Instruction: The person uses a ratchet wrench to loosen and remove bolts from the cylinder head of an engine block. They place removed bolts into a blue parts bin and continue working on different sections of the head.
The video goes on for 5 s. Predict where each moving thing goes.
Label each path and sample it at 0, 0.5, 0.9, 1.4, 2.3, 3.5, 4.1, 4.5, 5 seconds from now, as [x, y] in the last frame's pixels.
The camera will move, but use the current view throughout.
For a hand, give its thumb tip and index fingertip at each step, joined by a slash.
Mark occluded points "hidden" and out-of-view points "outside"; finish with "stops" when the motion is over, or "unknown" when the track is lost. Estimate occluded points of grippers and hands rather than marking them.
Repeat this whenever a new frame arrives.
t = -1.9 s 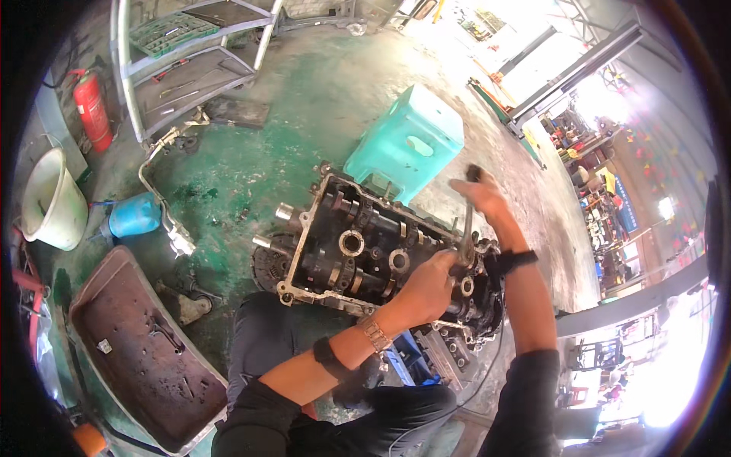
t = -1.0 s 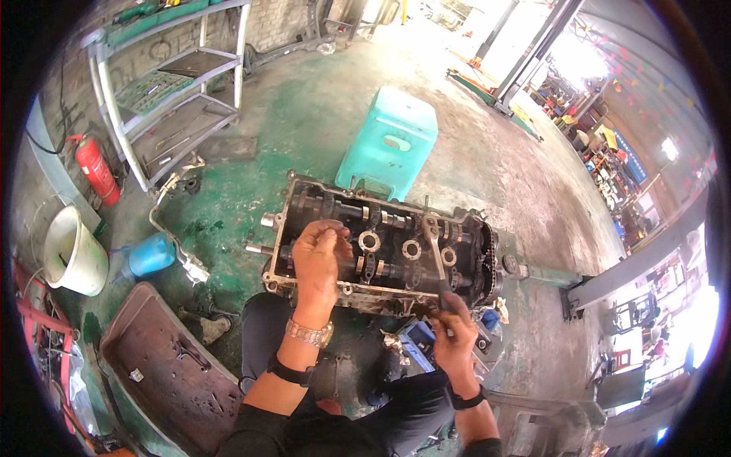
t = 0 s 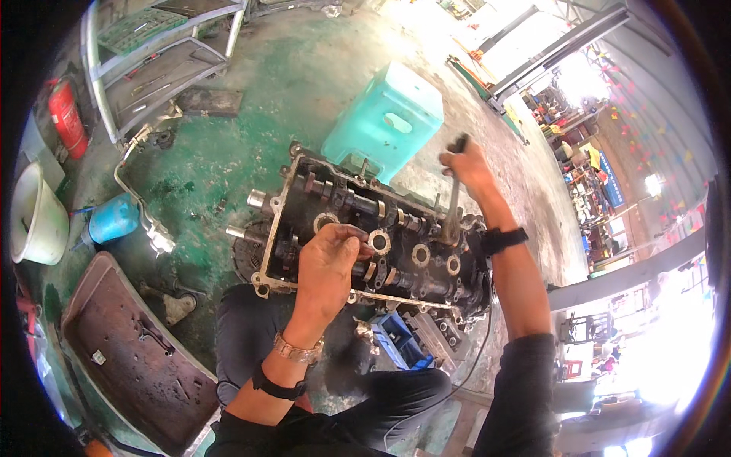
ratchet wrench with black handle: [455, 192] [407, 241] [446, 274] [471, 258] [403, 213] [481, 222] [402, 210] [428, 268] [471, 276]
left hand: [356, 237]/[362, 233] [327, 231]/[333, 221] [332, 229]/[336, 224] [343, 232]/[344, 226] stops
right hand: [440, 155]/[450, 143] [362, 266]/[350, 244] [433, 330]/[434, 327] [493, 290]/[493, 277] [383, 210]/[376, 188] [504, 210]/[498, 215] [385, 204]/[380, 180] [403, 311]/[404, 299] [495, 301]/[498, 290]

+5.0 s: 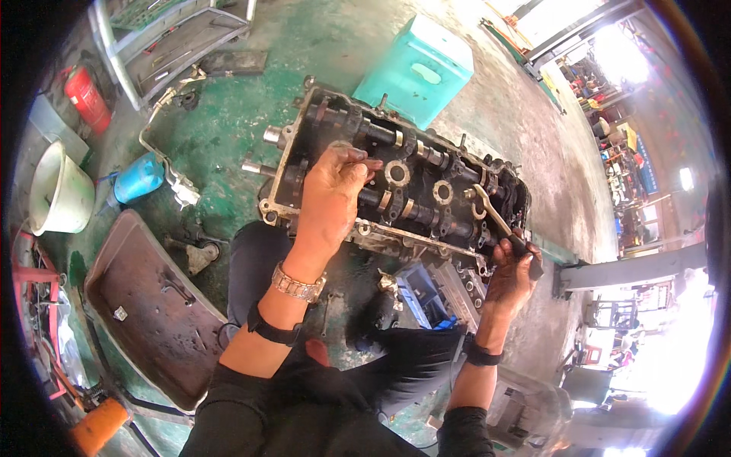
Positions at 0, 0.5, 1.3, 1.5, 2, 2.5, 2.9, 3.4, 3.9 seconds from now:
ratchet wrench with black handle: [503, 226] [501, 263] [414, 302] [413, 306] [431, 305] [529, 258] [505, 211] [472, 215] [464, 221]
left hand: [364, 166]/[364, 155] [377, 169]/[381, 165] [438, 166]/[443, 157] [431, 162]/[431, 155] [432, 160]/[430, 153] [430, 160]/[436, 149] [433, 168]/[442, 155] [440, 172]/[451, 162] [441, 168]/[452, 159]
right hand: [527, 256]/[530, 244] [552, 283]/[538, 265] [407, 311]/[404, 300] [408, 315]/[405, 303] [431, 307]/[424, 301] [543, 298]/[535, 278] [506, 247]/[505, 232] [448, 257]/[459, 245] [441, 266]/[458, 247]

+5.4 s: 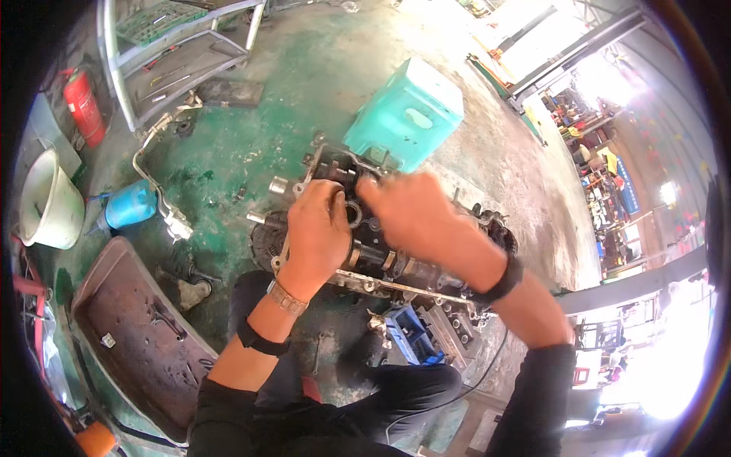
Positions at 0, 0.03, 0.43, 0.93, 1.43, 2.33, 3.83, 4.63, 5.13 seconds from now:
ratchet wrench with black handle: [405, 208] [404, 218] [452, 268] [486, 255] [491, 200] [463, 274] [438, 247] [482, 268] [506, 230]
right hand: [389, 213]/[374, 187] [386, 226]/[367, 202] [425, 329]/[423, 321] [507, 286]/[513, 279] [489, 169]/[495, 177] [447, 327]/[447, 323] [406, 278]/[391, 258] [482, 317]/[496, 301] [523, 227]/[515, 230]

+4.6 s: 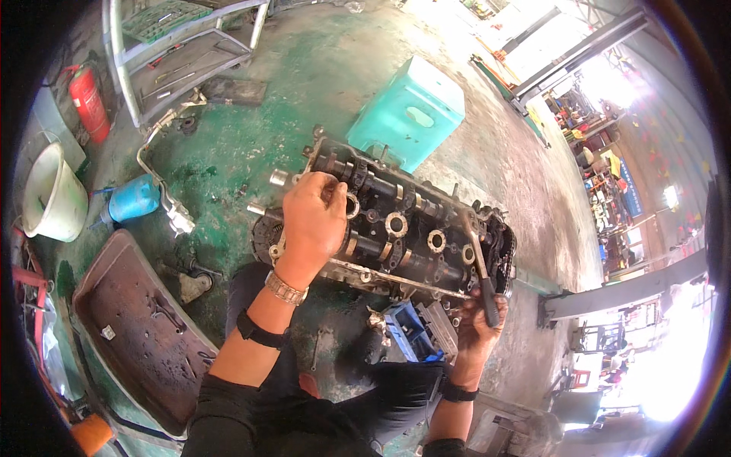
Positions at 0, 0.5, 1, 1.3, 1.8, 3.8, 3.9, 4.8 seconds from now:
ratchet wrench with black handle: [480, 263] [505, 226] [450, 176] [436, 237] [487, 258] [488, 252] [490, 249] [433, 231]
right hand: [479, 312]/[494, 297] [522, 224]/[514, 227] [415, 157]/[428, 145] [404, 268]/[399, 253] [500, 298]/[503, 277] [515, 288]/[504, 272] [519, 280]/[508, 267] [409, 257]/[402, 246]

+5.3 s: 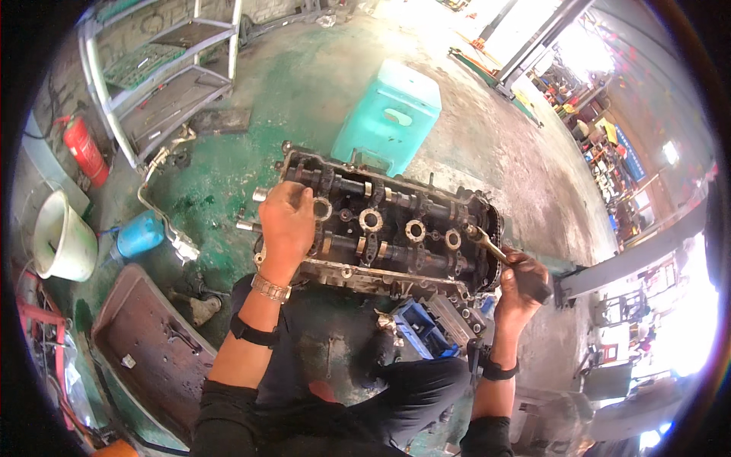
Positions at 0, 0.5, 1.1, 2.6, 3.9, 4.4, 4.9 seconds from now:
ratchet wrench with black handle: [503, 256] [404, 317] [372, 326] [367, 320] stops
left hand: [306, 190]/[302, 190] [379, 204]/[380, 188] [403, 208]/[407, 197] [405, 205]/[397, 195] [408, 200]/[392, 194] [403, 204]/[397, 195] [407, 198]/[391, 194]
right hand: [503, 272]/[520, 267] [388, 319]/[388, 313] [366, 335]/[369, 320] [362, 327]/[365, 314] stops

